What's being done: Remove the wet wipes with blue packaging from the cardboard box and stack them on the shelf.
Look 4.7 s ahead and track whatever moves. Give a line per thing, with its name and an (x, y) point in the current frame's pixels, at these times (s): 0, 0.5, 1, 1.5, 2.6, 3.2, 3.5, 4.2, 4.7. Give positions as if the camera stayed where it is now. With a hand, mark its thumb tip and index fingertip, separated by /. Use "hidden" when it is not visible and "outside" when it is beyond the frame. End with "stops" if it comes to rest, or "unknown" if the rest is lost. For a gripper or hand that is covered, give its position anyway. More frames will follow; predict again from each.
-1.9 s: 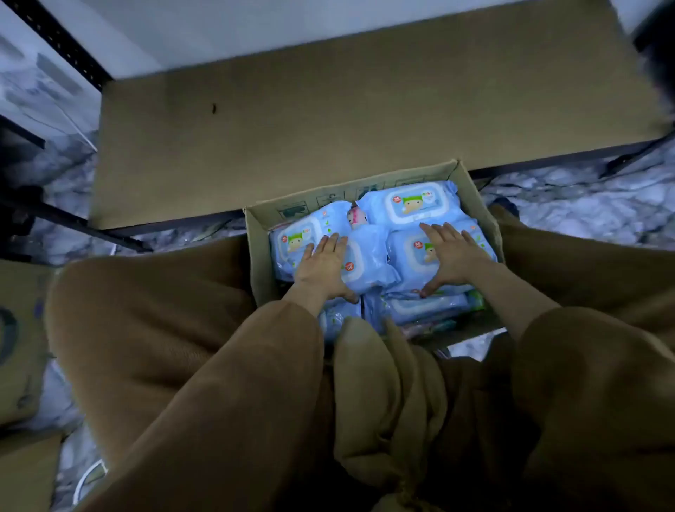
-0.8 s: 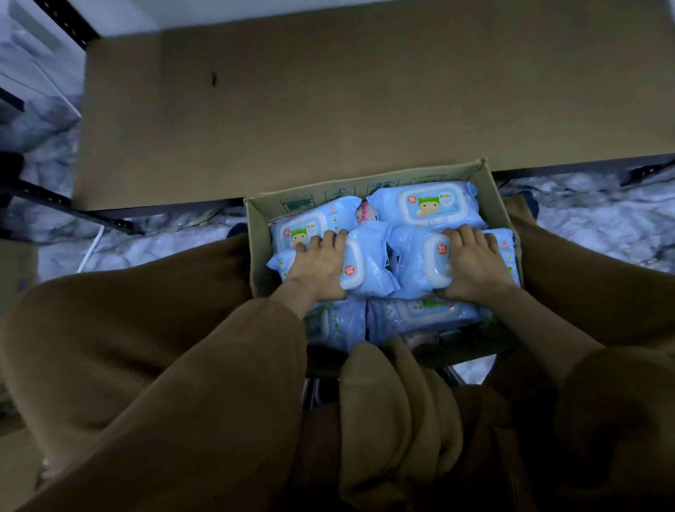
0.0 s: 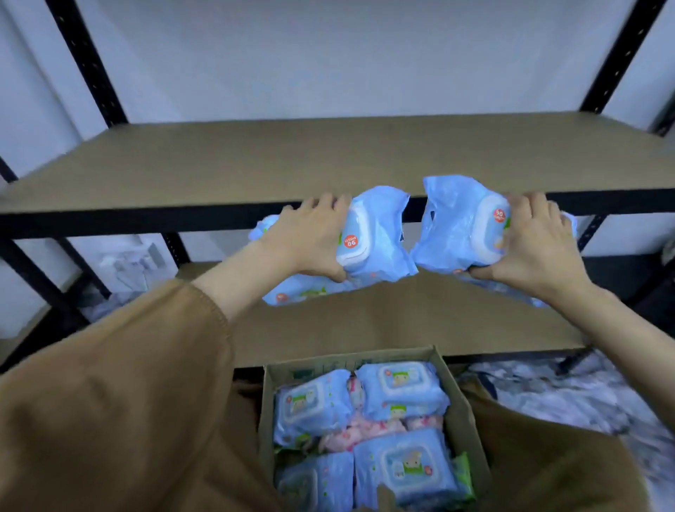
blue wet wipes pack: (332, 248) (318, 134) (337, 149) (344, 148) (344, 154) stops
blue wet wipes pack: (494, 239) (479, 138) (472, 157) (469, 147) (472, 153) stops
left hand: (344, 274)/(346, 199) (330, 161)/(335, 97) (350, 171)/(352, 134) (358, 172)/(362, 136) (442, 257)/(434, 192) (379, 378)/(370, 323) (351, 404)/(342, 357) (327, 424)/(314, 373) (327, 434)/(315, 380)
right hand: (460, 276)/(502, 200) (455, 166)/(474, 104) (452, 177)/(440, 130) (445, 170)/(430, 138) (449, 272)/(468, 203) (392, 384)/(409, 331) (377, 402)/(390, 351) (388, 410)/(395, 357) (389, 418)/(390, 362)

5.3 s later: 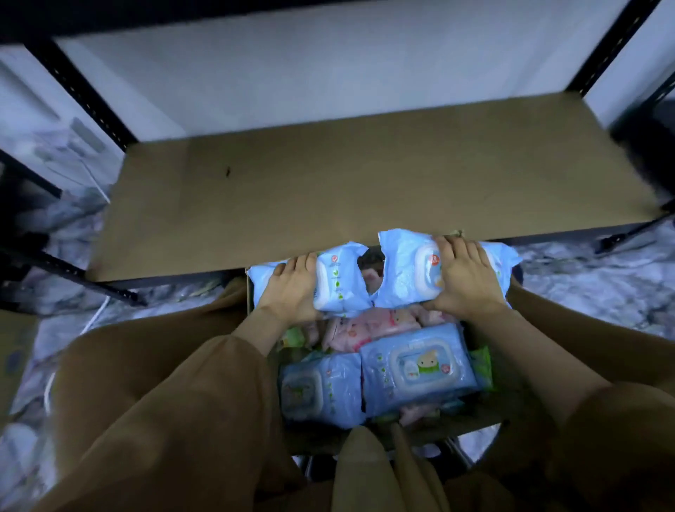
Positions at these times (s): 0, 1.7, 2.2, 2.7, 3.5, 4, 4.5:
blue wet wipes pack: (311, 283) outside outside outside outside outside outside
blue wet wipes pack: (445, 271) outside outside outside outside outside outside
left hand: (333, 309)/(313, 248) outside outside outside outside outside outside
right hand: (424, 300)/(439, 239) outside unknown

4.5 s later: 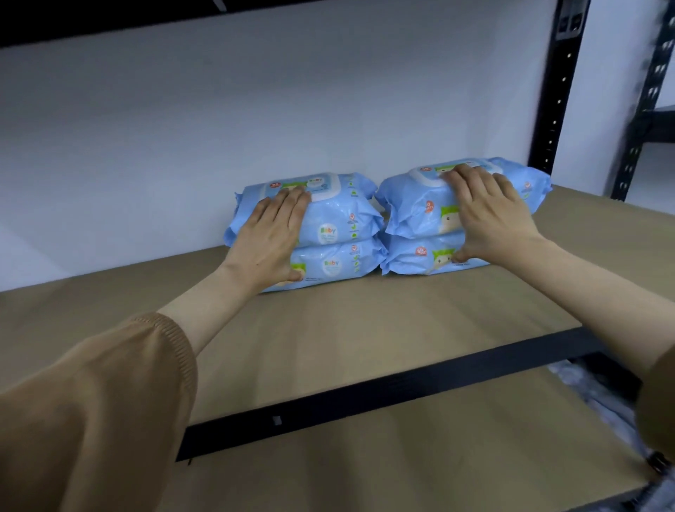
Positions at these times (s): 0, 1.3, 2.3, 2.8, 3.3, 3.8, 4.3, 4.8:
blue wet wipes pack: (313, 262) (362, 223) stops
blue wet wipes pack: (448, 251) (465, 205) (471, 202) stops
blue wet wipes pack: (306, 211) (359, 182) stops
blue wet wipes pack: (462, 196) (476, 165) stops
left hand: (282, 297)/(289, 209) (353, 231)/(356, 161) (355, 259)/(331, 191) (236, 426)/(194, 340) outside outside outside outside
right hand: (465, 267)/(458, 179) (471, 217)/(465, 146) (433, 255)/(473, 176) (306, 426)/(366, 317) outside outside outside outside

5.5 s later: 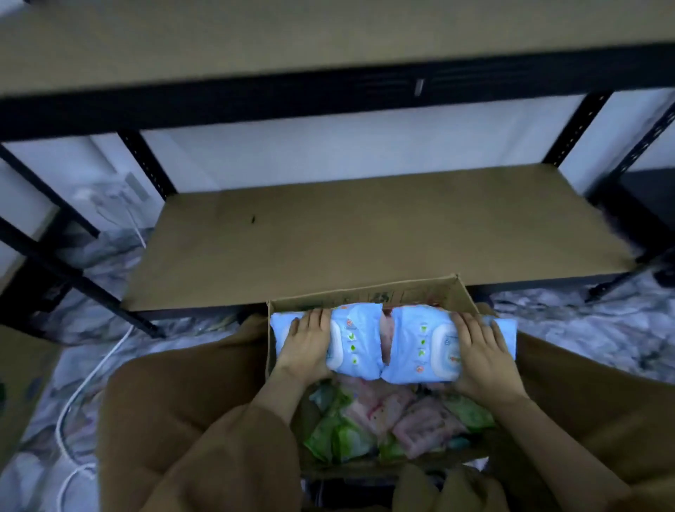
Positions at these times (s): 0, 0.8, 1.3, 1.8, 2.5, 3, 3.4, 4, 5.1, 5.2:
blue wet wipes pack: (327, 340) outside outside outside outside outside outside outside outside outside
blue wet wipes pack: (448, 344) outside outside outside outside outside outside outside outside outside
left hand: (333, 352)/(328, 300) (412, 110)/outside outside outside (445, 2)/outside (385, 45)/outside outside outside (587, 3)/outside outside
right hand: (447, 400)/(456, 323) (623, 163)/outside (654, 2)/outside (619, 13)/outside (577, 5)/outside (446, 44)/outside outside outside (668, 53)/outside (668, 43)/outside

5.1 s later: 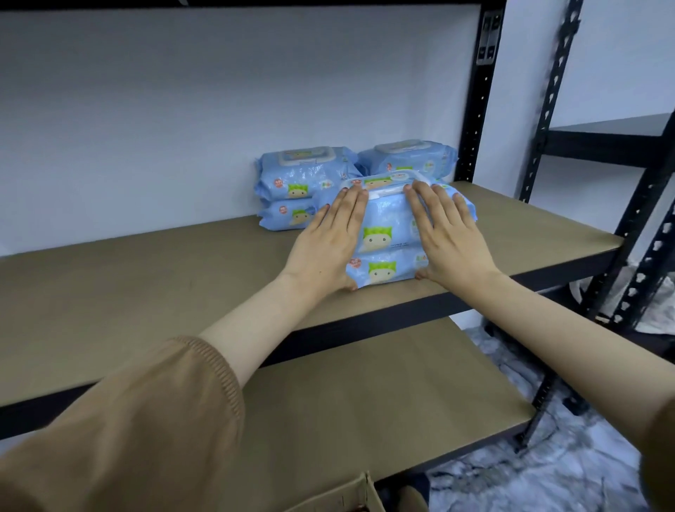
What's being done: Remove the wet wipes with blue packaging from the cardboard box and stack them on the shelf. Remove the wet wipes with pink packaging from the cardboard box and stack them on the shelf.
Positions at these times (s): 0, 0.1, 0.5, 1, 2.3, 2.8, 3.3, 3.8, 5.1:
blue wet wipes pack: (392, 211) (393, 211) (398, 200) (398, 186) (395, 184) stops
blue wet wipes pack: (392, 264) (392, 262) (397, 245) (399, 225) (399, 222) stops
left hand: (359, 275)/(360, 184) (358, 271)/(361, 182) (367, 247)/(371, 171) (376, 227)/(377, 161) (377, 225)/(380, 160) (389, 224)/(374, 148) (347, 258)/(316, 182) (177, 410)/(128, 330) outside
right hand: (435, 292)/(415, 201) (433, 284)/(415, 198) (431, 256)/(420, 184) (420, 229)/(416, 161) (420, 230)/(417, 162) (412, 221)/(429, 145) (367, 251)/(397, 176) (200, 417)/(242, 316) outside

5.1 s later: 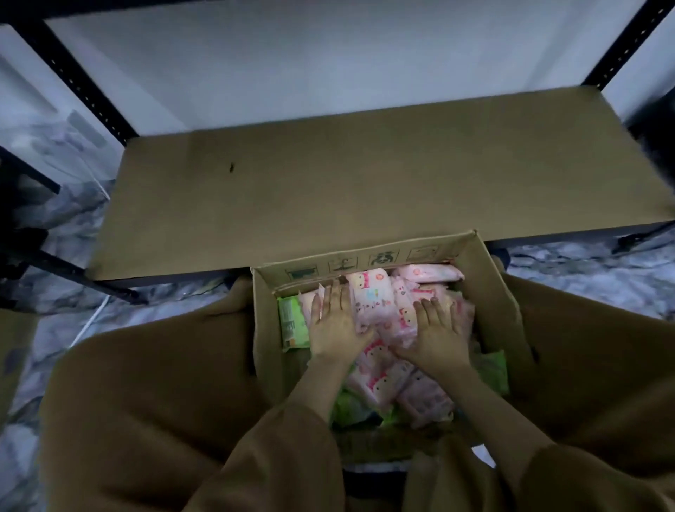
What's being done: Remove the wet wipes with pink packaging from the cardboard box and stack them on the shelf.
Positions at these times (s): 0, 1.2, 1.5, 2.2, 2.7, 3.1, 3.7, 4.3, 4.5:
pink wet wipes pack: (371, 297) (353, 310) (353, 307) (321, 268) (315, 117) outside outside outside outside
pink wet wipes pack: (402, 312) (407, 317) (405, 315) (422, 280) (499, 123) outside outside outside outside
left hand: (373, 318)/(342, 276) (360, 338)/(337, 286) (365, 333)/(336, 298) (325, 294)/(311, 241) (303, 211)/(284, 73) outside outside outside outside
right hand: (388, 339)/(417, 293) (395, 348)/(434, 301) (399, 340)/(427, 301) (417, 319)/(451, 266) (487, 201)/(566, 93) outside outside outside outside

